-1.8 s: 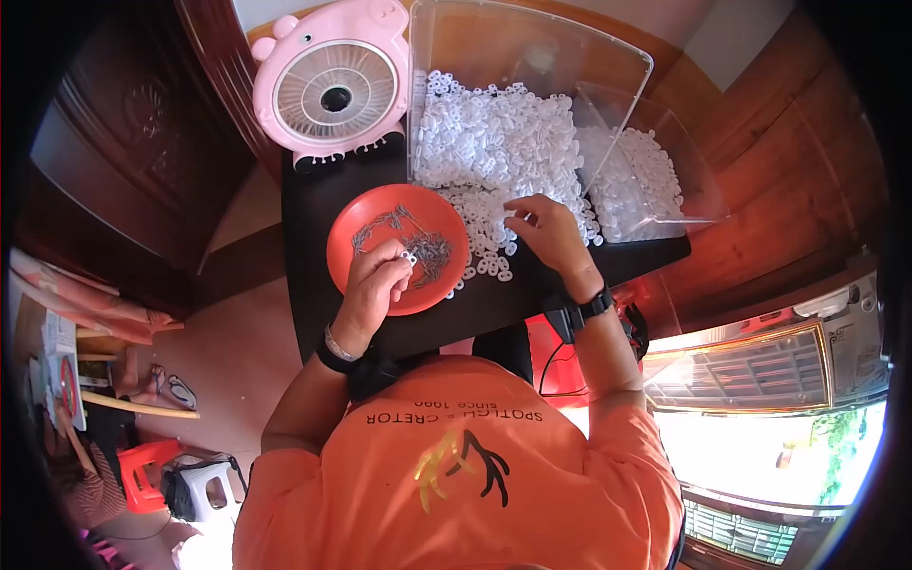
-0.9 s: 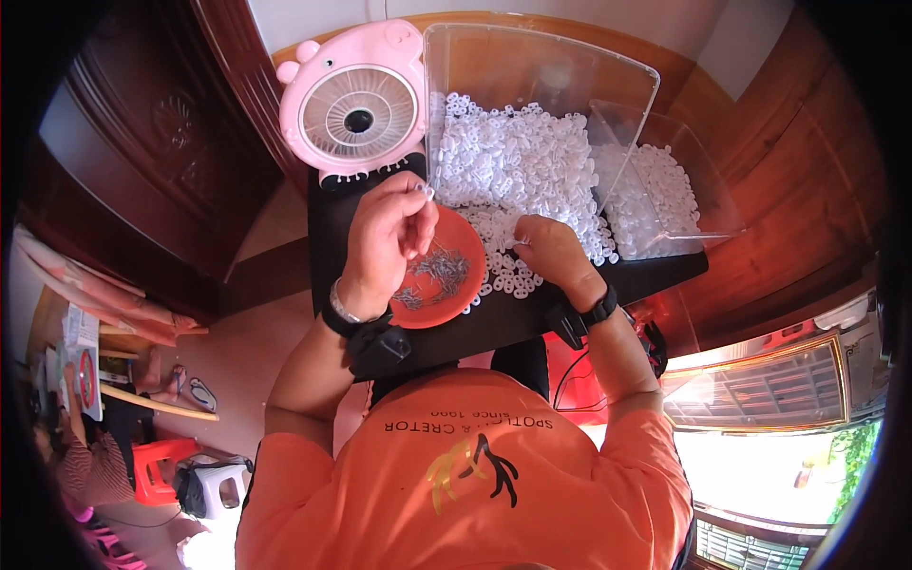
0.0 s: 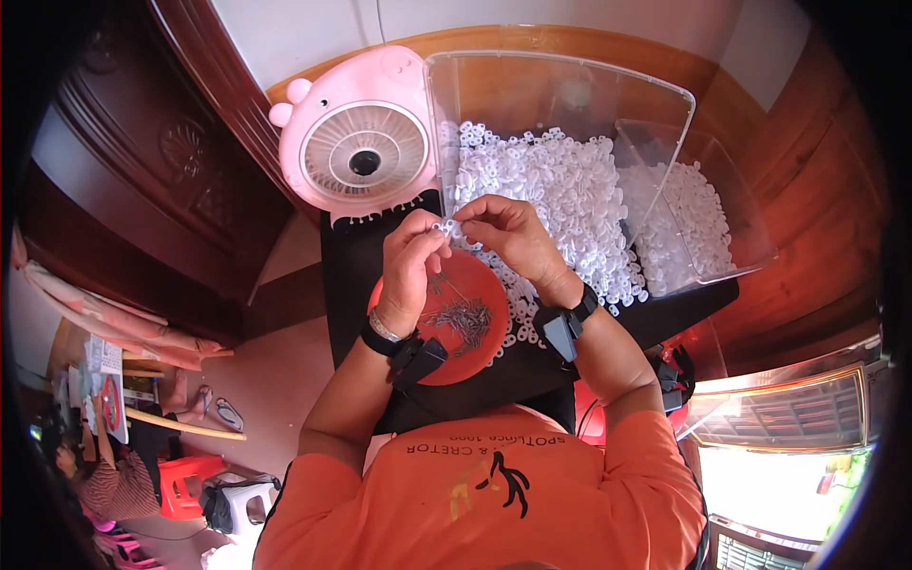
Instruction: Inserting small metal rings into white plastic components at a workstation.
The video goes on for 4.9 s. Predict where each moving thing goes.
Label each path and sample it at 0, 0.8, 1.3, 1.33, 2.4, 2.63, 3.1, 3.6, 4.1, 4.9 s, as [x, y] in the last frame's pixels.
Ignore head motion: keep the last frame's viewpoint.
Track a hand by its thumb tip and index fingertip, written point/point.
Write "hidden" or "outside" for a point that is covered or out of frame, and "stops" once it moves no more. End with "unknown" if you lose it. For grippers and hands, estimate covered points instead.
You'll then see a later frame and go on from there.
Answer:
small white plastic component: [442, 228] [431, 266] [426, 264] [425, 263] [412, 262] [439, 270] [435, 268] [438, 268] [437, 268] [429, 267]
small white plastic component: [455, 228] [457, 237] [438, 262] [436, 261] [430, 270] [447, 235] [444, 241] [440, 249] [438, 251] [433, 261]
small white plastic component: hidden [444, 235] hidden hidden hidden hidden hidden [436, 302] stops
left hand: [433, 232]/[443, 240] [427, 271]/[434, 283] [419, 267]/[431, 272] [417, 267]/[429, 273] [401, 257]/[406, 272] [431, 271]/[438, 281] [433, 271]/[442, 282] [436, 269]/[442, 284] [436, 266]/[445, 282] [420, 260]/[434, 271]
right hand: [466, 230]/[458, 220] [465, 233]/[456, 228] [448, 270]/[434, 259] [447, 272]/[434, 260] [450, 274]/[433, 269] [454, 243]/[444, 234] [453, 244]/[443, 237] [450, 252]/[441, 245] [449, 257]/[439, 246] [438, 283]/[433, 257]

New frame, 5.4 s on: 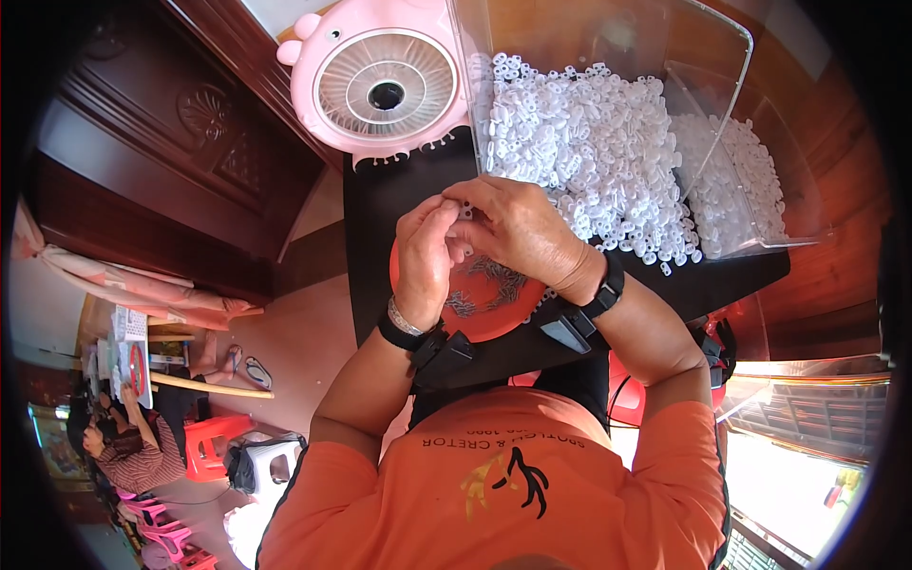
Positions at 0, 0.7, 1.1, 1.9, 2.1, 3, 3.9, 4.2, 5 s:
small white plastic component: [467, 248] [467, 248] [467, 248] [467, 248] [467, 248] [478, 188] [452, 204] [439, 196] [440, 196]
left hand: [452, 201]/[471, 211] [443, 210]/[459, 231] [445, 202]/[461, 217] [420, 182]/[439, 199] [404, 184]/[424, 196] [457, 193]/[470, 212] [449, 203]/[454, 224] [440, 196]/[445, 216] [440, 194]/[448, 211]
right hand: [460, 228]/[459, 197] [454, 234]/[458, 213] [454, 233]/[458, 195] [771, 98]/[791, 83] [585, 166]/[579, 148] [484, 184]/[493, 193] [545, 181]/[548, 176] [503, 269]/[494, 251] [486, 241]/[473, 232]

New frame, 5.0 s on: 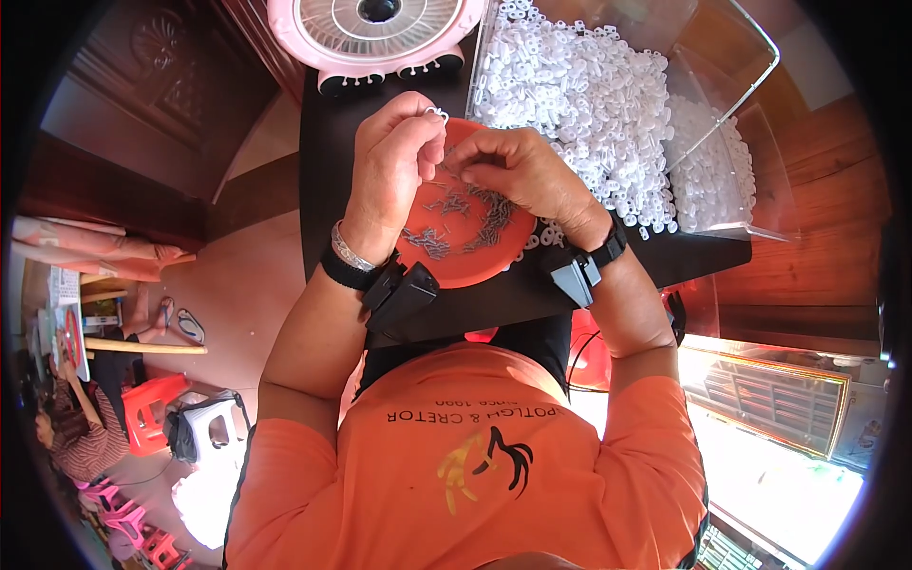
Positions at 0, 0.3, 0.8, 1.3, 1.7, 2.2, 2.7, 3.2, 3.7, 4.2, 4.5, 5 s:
small white plastic component: [437, 115] [447, 120] [490, 162] [472, 154] [461, 142] [475, 152] [477, 161] [484, 161] [479, 157] [476, 152] [476, 148] [464, 138]
thin metal pin: [455, 171] [460, 156] [466, 159] [473, 162] [480, 165] [485, 147] [485, 154] [485, 151] [485, 148] [477, 149] hidden hidden
left hand: [434, 115]/[439, 136] [440, 119]/[446, 141] [481, 166]/[476, 164] [463, 154]/[466, 168] [452, 141]/[460, 158] [468, 153]/[459, 175] [471, 163]/[457, 182] [478, 161]/[461, 182] [474, 157]/[457, 175] [473, 154]/[459, 172] [471, 150]/[464, 171] [458, 138]/[453, 161]
right hand: [467, 178]/[453, 166] [470, 160]/[459, 151] [482, 143]/[474, 135] [477, 158]/[473, 143] [482, 154]/[479, 142] [497, 149]/[490, 136] [494, 158]/[486, 148] [498, 159]/[490, 146] [497, 137]/[492, 134] [488, 143]/[489, 138] [496, 136]/[499, 136] [560, 113]/[561, 102]

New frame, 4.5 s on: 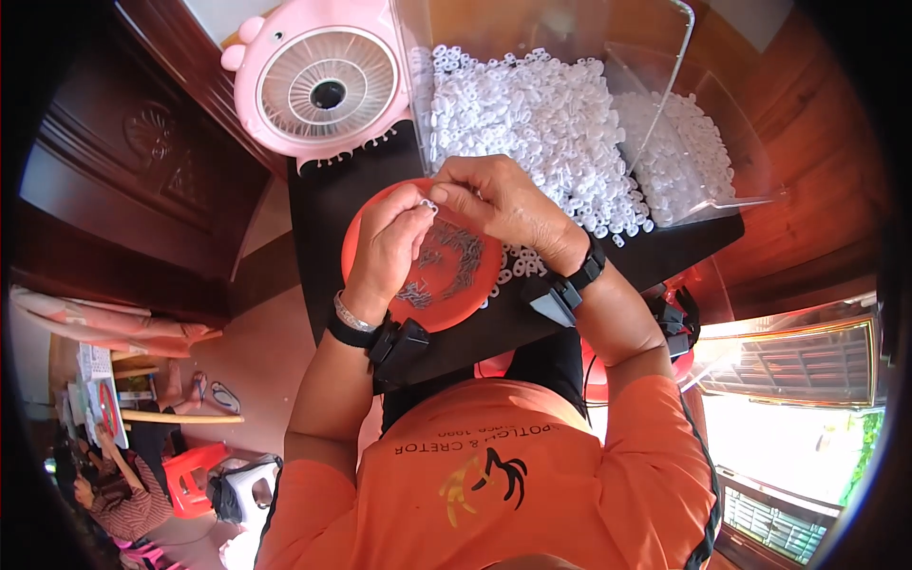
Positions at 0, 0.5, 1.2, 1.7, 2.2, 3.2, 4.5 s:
small white plastic component: [429, 205] [417, 198] [429, 201] [422, 199] [409, 197] [425, 204] [418, 204]
small white plastic component: hidden hidden [433, 179] [426, 186] [422, 198] [429, 186] [420, 199]
left hand: [426, 207]/[425, 227] [412, 199]/[414, 221] [430, 202]/[433, 216] [417, 200]/[427, 214] [398, 197]/[412, 210] [419, 205]/[417, 226] [409, 191]/[425, 203]
right hand: [444, 189]/[449, 188] [514, 147]/[513, 136] [447, 178]/[438, 170] [439, 188]/[429, 178] [433, 204]/[418, 193] [438, 182]/[429, 178] [422, 225]/[417, 189]

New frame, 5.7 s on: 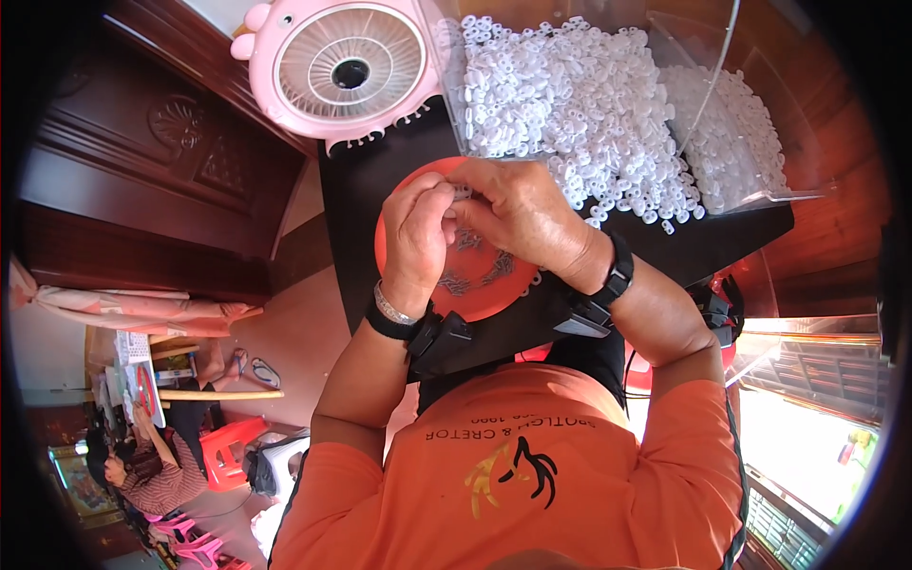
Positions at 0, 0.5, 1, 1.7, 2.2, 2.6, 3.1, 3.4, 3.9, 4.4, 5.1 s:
small white plastic component: hidden hidden hidden hidden hidden hidden [507, 166] [453, 170] [456, 182] [429, 167] [432, 172]
left hand: [444, 184]/[463, 199] [426, 182]/[446, 196] [424, 165]/[440, 182] [420, 161]/[437, 179] [426, 163]/[441, 180] [427, 164]/[442, 181] [443, 175]/[459, 193] [439, 172]/[461, 189] [450, 181]/[458, 197] [426, 167]/[436, 180] [427, 169]/[436, 181]
right hand: [461, 208]/[457, 184] [553, 126]/[563, 90] [600, 140]/[596, 127] [559, 185]/[563, 174] [561, 183]/[560, 178] [564, 171]/[560, 169] [514, 163]/[511, 163] [470, 175]/[459, 166] [469, 195]/[460, 175] [467, 252]/[457, 237] [467, 190]/[459, 179]

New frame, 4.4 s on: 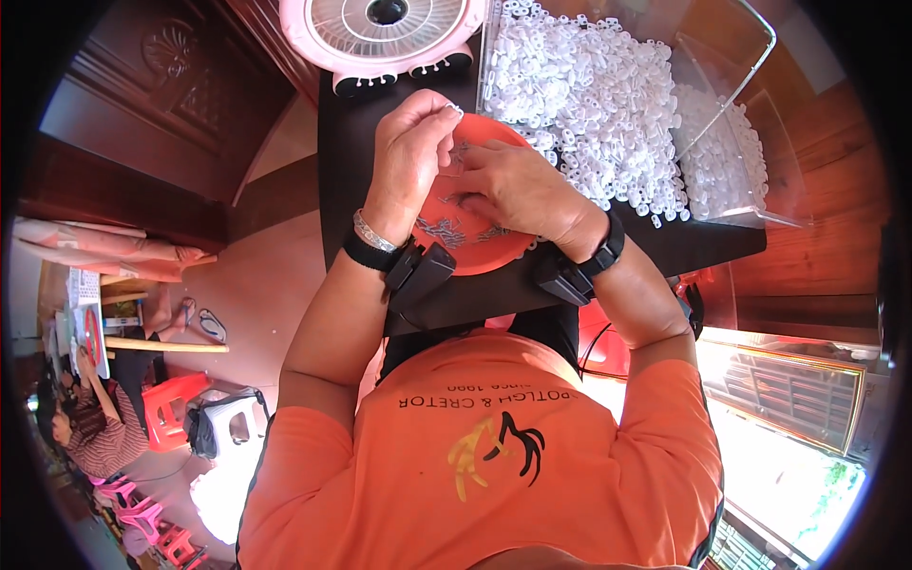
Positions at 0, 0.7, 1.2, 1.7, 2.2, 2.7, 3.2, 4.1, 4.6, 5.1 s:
small white plastic component: [456, 110] [460, 115] [491, 147] [471, 134] [491, 156] [468, 135] [493, 154] [479, 140] [472, 137] [485, 144]
left hand: [454, 109]/[460, 125] [456, 111]/[461, 125] [487, 149]/[488, 158] [462, 132]/[467, 145] [486, 154]/[484, 164] [462, 132]/[466, 145] [490, 160]/[485, 165] [467, 135]/[476, 147] [461, 130]/[470, 142] [478, 142]/[478, 152]
right hand: [469, 204]/[461, 188] [483, 143]/[476, 132] [489, 134]/[481, 127] [490, 142]/[490, 130] [488, 140]/[486, 131] [494, 142]/[493, 126] [493, 139]/[487, 127] [490, 150]/[490, 135] [489, 149]/[484, 140] [495, 137]/[499, 136]

